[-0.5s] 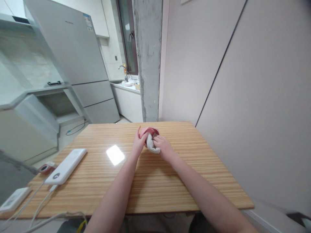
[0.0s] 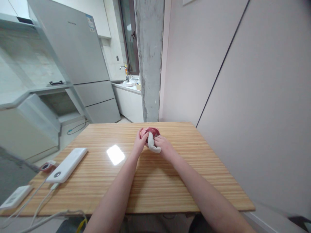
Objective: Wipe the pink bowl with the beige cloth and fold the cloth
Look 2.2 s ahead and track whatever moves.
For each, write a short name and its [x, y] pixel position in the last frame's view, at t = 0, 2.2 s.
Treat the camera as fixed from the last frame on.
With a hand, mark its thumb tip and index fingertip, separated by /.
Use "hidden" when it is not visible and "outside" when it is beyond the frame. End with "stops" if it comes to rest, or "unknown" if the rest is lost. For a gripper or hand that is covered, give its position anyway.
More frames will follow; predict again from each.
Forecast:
beige cloth: [152, 144] [164, 126]
right hand: [152, 146]/[150, 145] [167, 135]/[164, 124]

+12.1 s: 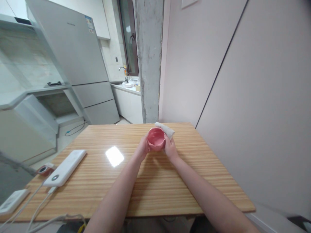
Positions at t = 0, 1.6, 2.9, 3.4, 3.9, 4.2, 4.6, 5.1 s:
pink bowl: [156, 139] [156, 142] [154, 139] [155, 138] [150, 137] [157, 139] [150, 136] [152, 138]
beige cloth: [166, 129] [162, 130] [164, 132] [166, 133] [166, 141] [166, 145] [157, 150] [160, 150]

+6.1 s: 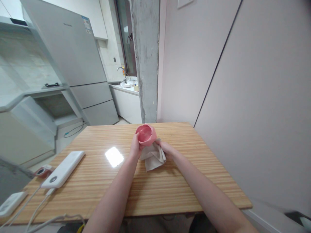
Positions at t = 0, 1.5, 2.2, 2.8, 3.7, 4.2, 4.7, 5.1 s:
pink bowl: [146, 135] [185, 129] [187, 132] stops
beige cloth: [154, 157] [154, 160] [152, 159] [155, 141] [152, 142] stops
left hand: [139, 133]/[142, 132] [155, 156]/[156, 156] [158, 155]/[158, 153] [137, 131]/[136, 129] [134, 138]/[137, 142] [136, 141]/[137, 145] unknown
right hand: [154, 140]/[152, 143] [180, 129]/[189, 125] [157, 149]/[162, 155] [167, 134]/[163, 129] [170, 140]/[169, 140] [169, 137]/[169, 136] [169, 137]/[169, 137] [172, 139]/[171, 139]

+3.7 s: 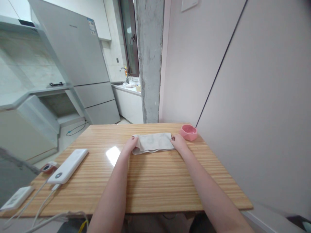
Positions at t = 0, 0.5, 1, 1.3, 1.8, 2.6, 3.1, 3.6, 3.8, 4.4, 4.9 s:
beige cloth: [154, 142] [154, 143] [153, 143] [154, 143] [155, 144] [153, 142] [151, 144] [153, 143] [159, 153] [198, 157] [204, 158]
right hand: [172, 140]/[171, 140] [171, 138]/[171, 137] [171, 138]/[170, 138] [174, 140]/[172, 139] [168, 139]/[168, 134] [164, 140]/[167, 135] [160, 146]/[160, 140] [152, 146]/[150, 144] [155, 153]/[160, 151] [195, 155]/[198, 151] [147, 144]/[146, 144]

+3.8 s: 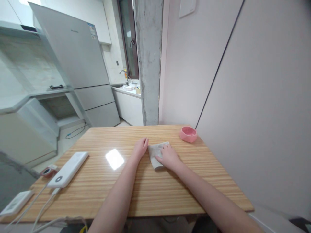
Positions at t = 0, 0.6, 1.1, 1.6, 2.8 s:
pink bowl: [188, 135] [188, 135] [188, 135] [188, 135] [161, 134]
beige cloth: [159, 155] [198, 158] [203, 159] stops
left hand: [148, 139]/[148, 145] [156, 147]/[151, 151] [154, 150]/[158, 149] [154, 150]/[157, 149] [156, 147]/[158, 136]
right hand: [155, 155]/[160, 153] [195, 157]/[198, 152] [147, 146]/[146, 146] [148, 146]/[147, 146] [161, 141]/[162, 141]

